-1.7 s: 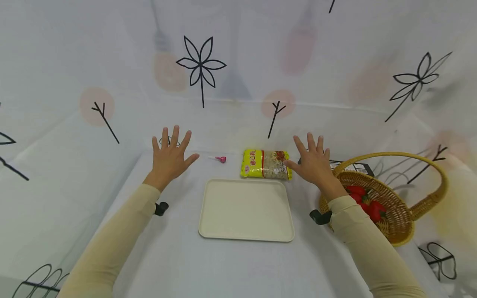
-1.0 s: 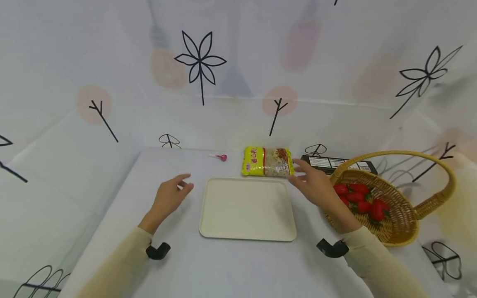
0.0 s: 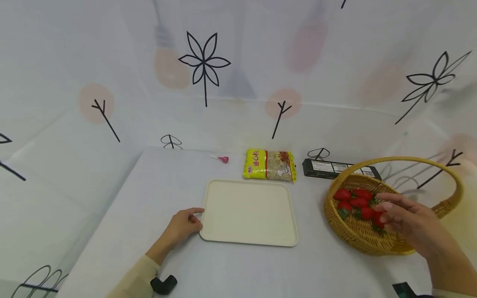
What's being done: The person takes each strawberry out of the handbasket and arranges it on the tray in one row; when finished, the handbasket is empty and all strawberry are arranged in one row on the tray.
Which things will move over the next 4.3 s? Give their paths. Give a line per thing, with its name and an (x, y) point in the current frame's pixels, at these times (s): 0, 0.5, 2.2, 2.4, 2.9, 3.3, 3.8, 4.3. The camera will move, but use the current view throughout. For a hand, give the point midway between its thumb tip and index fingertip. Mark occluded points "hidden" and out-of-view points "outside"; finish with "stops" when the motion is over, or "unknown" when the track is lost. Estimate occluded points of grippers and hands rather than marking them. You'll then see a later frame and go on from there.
right hand: (389, 201) (399, 189) (383, 189) (384, 191) (381, 192) (378, 191) (375, 191) (369, 196)

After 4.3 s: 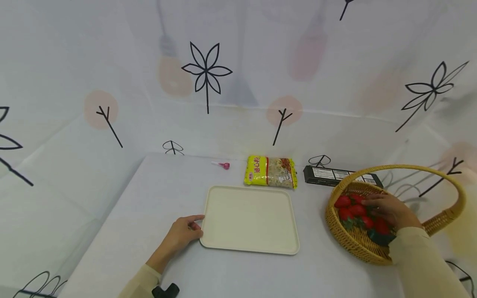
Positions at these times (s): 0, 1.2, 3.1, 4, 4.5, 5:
red strawberry: (358, 199) (355, 197) (382, 200) (284, 180) (251, 176) (225, 183)
right hand: (370, 203) (364, 201) (395, 199) (293, 175) (260, 171) (232, 180)

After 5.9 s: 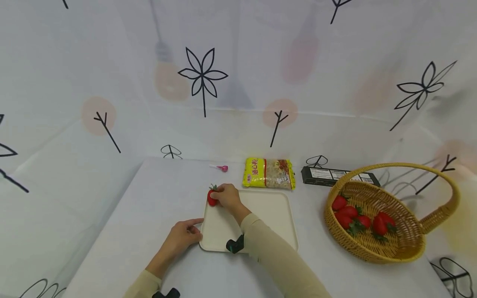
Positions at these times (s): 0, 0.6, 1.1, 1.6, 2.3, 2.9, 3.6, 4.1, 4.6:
red strawberry: (213, 197) (213, 197) (213, 197) (211, 207) (210, 214) stops
right hand: (219, 194) (220, 194) (219, 194) (219, 204) (217, 212) (260, 209) (360, 203) (377, 187) (368, 190)

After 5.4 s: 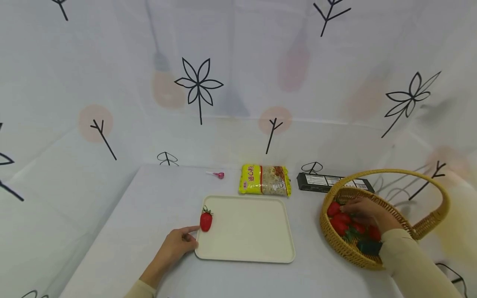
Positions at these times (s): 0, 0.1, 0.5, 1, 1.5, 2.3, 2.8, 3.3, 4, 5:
red strawberry: (333, 209) (333, 209) (333, 209) (334, 207) (336, 205) (353, 199) (363, 205) (372, 210) (335, 198) (259, 190)
right hand: (350, 211) (349, 211) (347, 212) (342, 208) (347, 205) (367, 195) (374, 201) (382, 208) (343, 192) (266, 186)

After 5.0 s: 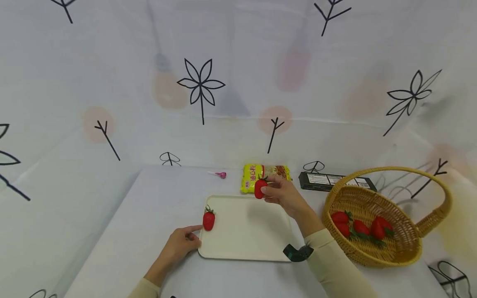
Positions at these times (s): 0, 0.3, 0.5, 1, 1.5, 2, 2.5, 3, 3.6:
red strawberry: (261, 189) (247, 196) (239, 201) (225, 215) (220, 219) stops
right hand: (268, 185) (254, 191) (246, 197) (232, 212) (228, 215) (226, 215) (231, 210) (246, 206) (289, 208)

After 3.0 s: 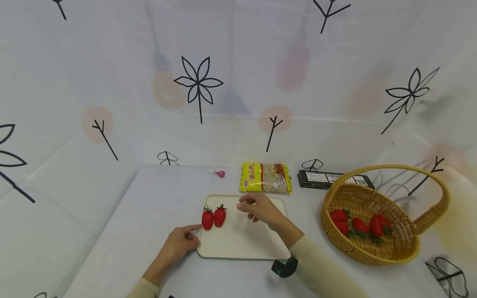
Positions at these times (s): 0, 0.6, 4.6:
red strawberry: (382, 220) (382, 220) (357, 206)
right hand: (245, 205) (288, 207) (361, 209)

